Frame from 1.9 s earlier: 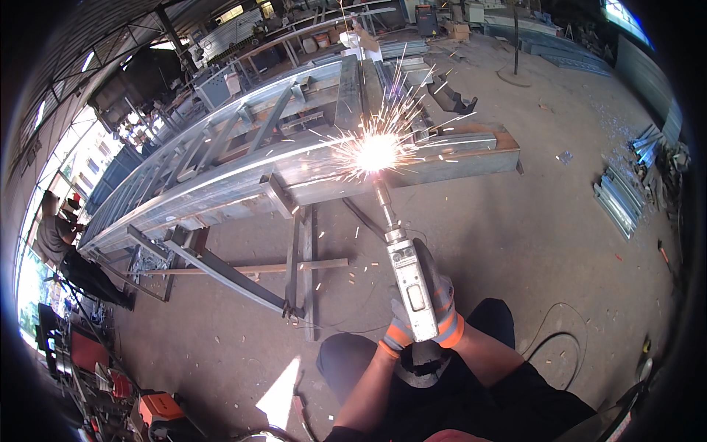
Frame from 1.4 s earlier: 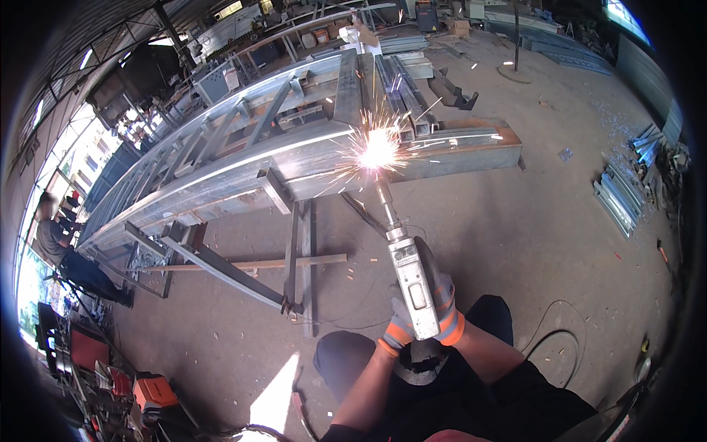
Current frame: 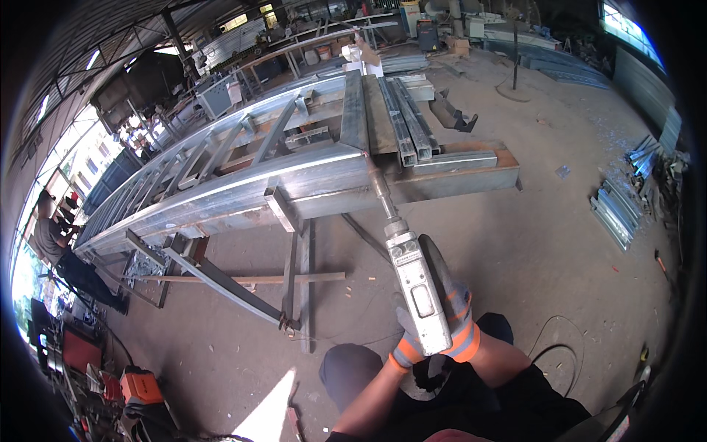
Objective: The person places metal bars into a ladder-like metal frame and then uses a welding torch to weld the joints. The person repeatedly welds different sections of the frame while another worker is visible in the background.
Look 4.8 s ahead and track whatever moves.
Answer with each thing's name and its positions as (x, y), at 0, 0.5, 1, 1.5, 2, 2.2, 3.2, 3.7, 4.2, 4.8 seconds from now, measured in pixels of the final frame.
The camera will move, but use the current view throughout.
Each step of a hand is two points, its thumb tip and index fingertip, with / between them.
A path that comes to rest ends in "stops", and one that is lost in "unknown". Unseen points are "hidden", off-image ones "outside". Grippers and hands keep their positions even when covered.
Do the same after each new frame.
silver handheld welding torch: (413, 281) (387, 279) (386, 277) (396, 317) (666, 241) (604, 40) outside hidden hidden hidden
left hand: (441, 325)/(442, 305) (435, 326)/(436, 304) (437, 322)/(437, 301) (459, 309)/(457, 288) (602, 333)/(591, 309) (635, 234)/(617, 215) (468, 41)/(450, 44) (373, 46)/(361, 51) (315, 75)/(308, 85) (296, 153)/(303, 168)
right hand: (401, 305)/(418, 242) (406, 297)/(415, 256) (395, 308)/(403, 262) (427, 329)/(421, 283) unknown

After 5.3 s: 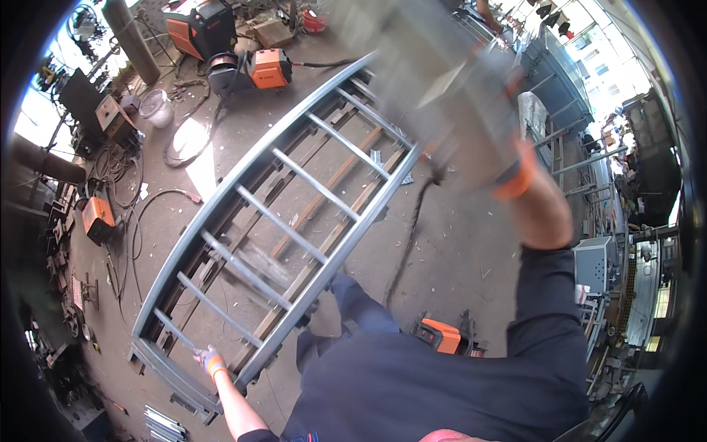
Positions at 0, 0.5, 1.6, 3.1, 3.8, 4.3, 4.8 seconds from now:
silver handheld welding torch: (425, 77) (320, 204) (134, 276) (177, 305) (175, 307) (182, 307) (183, 306)
left hand: (210, 346)/(192, 350) (205, 355)/(182, 356) (203, 325)/(197, 335) (198, 321)/(195, 324) (195, 319)/(193, 322) (200, 317)/(196, 322) (199, 327)/(196, 328)
right hand: (424, 114)/(409, 65) (342, 208)/(313, 184) (157, 279)/(132, 274) (189, 299)/(162, 301) (183, 303)/(175, 305) (192, 299)/(166, 302) (195, 299)/(169, 299)

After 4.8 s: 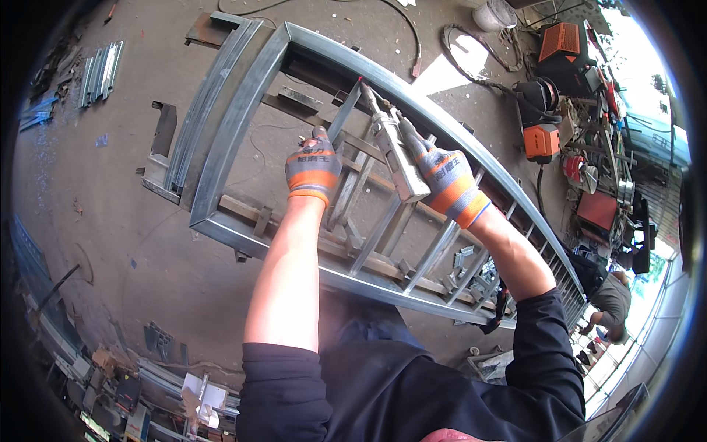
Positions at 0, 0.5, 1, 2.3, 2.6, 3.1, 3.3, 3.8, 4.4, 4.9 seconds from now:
silver handheld welding torch: (397, 152) (397, 153) (395, 152) (405, 158) (422, 175) (454, 214) (460, 211) (462, 201) stops
left hand: (325, 147)/(318, 140) (333, 151)/(319, 141) (332, 158)/(319, 141) (330, 150)/(318, 142) (329, 152)/(315, 136) (389, 213)/(377, 190) (384, 196)/(377, 183) (385, 200)/(371, 177) (386, 208)/(374, 178) (382, 209)/(370, 176)
right hand: (413, 177)/(407, 129) (414, 173)/(407, 129) (415, 164)/(405, 118) (419, 178)/(414, 134) (437, 195)/(430, 144) (473, 229)/(464, 196) (476, 226)/(470, 190) (470, 217)/(470, 174) (473, 218)/(470, 179) (475, 223)/(478, 202)

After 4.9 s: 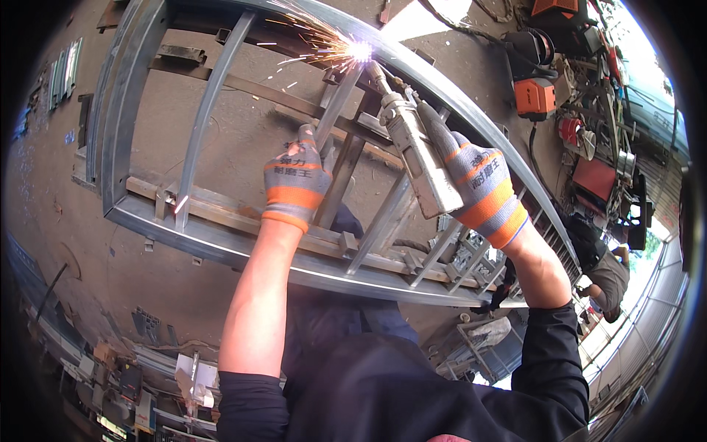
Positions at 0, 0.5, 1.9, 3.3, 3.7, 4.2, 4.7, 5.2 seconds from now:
silver handheld welding torch: (418, 154) (423, 157) (479, 197) (478, 197) (478, 198) (489, 221) (508, 230) (507, 228)
left hand: (317, 169)/(298, 129) (314, 160)/(306, 137) (375, 195)/(367, 188) (374, 203)/(368, 186) (375, 204)/(370, 186) (375, 204)/(370, 175) (428, 228)/(419, 209) (439, 222)/(431, 217)
right hand: (437, 184)/(439, 153) (444, 186)/(443, 152) (488, 212)/(487, 169) (492, 217)/(488, 173) (494, 225)/(492, 196) (500, 238)/(501, 200) (519, 243)/(518, 212) (516, 242)/(518, 210)

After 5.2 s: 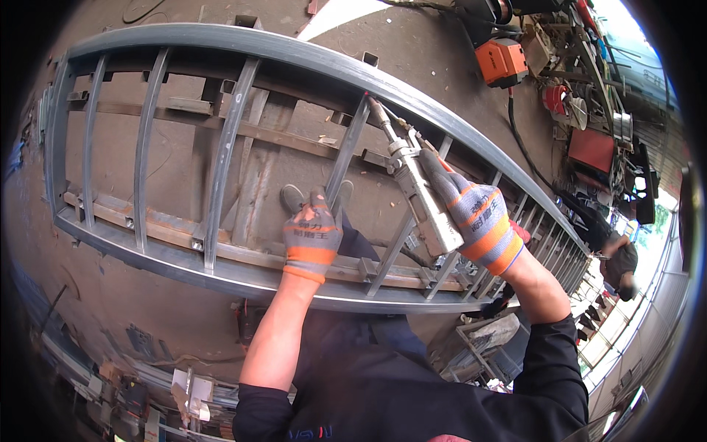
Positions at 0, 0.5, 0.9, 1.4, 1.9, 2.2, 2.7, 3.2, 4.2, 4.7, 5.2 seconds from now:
silver handheld welding torch: (422, 197) (421, 199) (423, 200) (427, 202) (439, 220) (473, 236) (475, 221) (475, 221) (483, 222) (494, 232) (512, 241)
left hand: (334, 204)/(320, 198) (335, 207)/(319, 201) (335, 205)/(319, 201) (334, 207)/(317, 198) (330, 216)/(310, 191) (387, 239)/(374, 206) (393, 224)/(373, 201) (409, 214)/(386, 206) (404, 216)/(382, 204) (399, 217)/(380, 196) (438, 237)/(428, 217)
right hand: (446, 218)/(432, 167) (443, 219)/(429, 167) (451, 220)/(437, 188) (445, 221)/(435, 167) (456, 230)/(442, 185) (485, 246)/(477, 209) (485, 238)/(483, 197) (487, 238)/(484, 197) (492, 239)/(491, 203) (503, 248)/(503, 211) (519, 251)/(519, 228)

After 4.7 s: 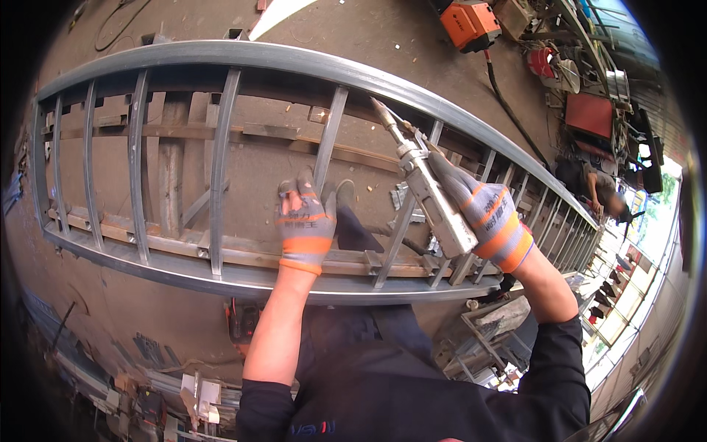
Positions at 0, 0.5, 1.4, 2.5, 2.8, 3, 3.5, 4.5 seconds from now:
silver handheld welding torch: (433, 198) (475, 210) (476, 204) (482, 205) (497, 221) (510, 228) (510, 217) (505, 217)
left hand: (327, 194)/(299, 173) (392, 215)/(376, 193) (390, 215)/(371, 195) (401, 210)/(376, 194) (432, 219)/(410, 191) (463, 237)/(449, 211) (438, 213)/(421, 199) (442, 215)/(425, 198)
right hand: (453, 219)/(439, 168) (489, 223)/(481, 192) (490, 218)/(481, 178) (493, 220)/(490, 194) (510, 235)/(504, 203) (519, 236)/(515, 207) (516, 226)/(516, 201) (513, 229)/(512, 209)

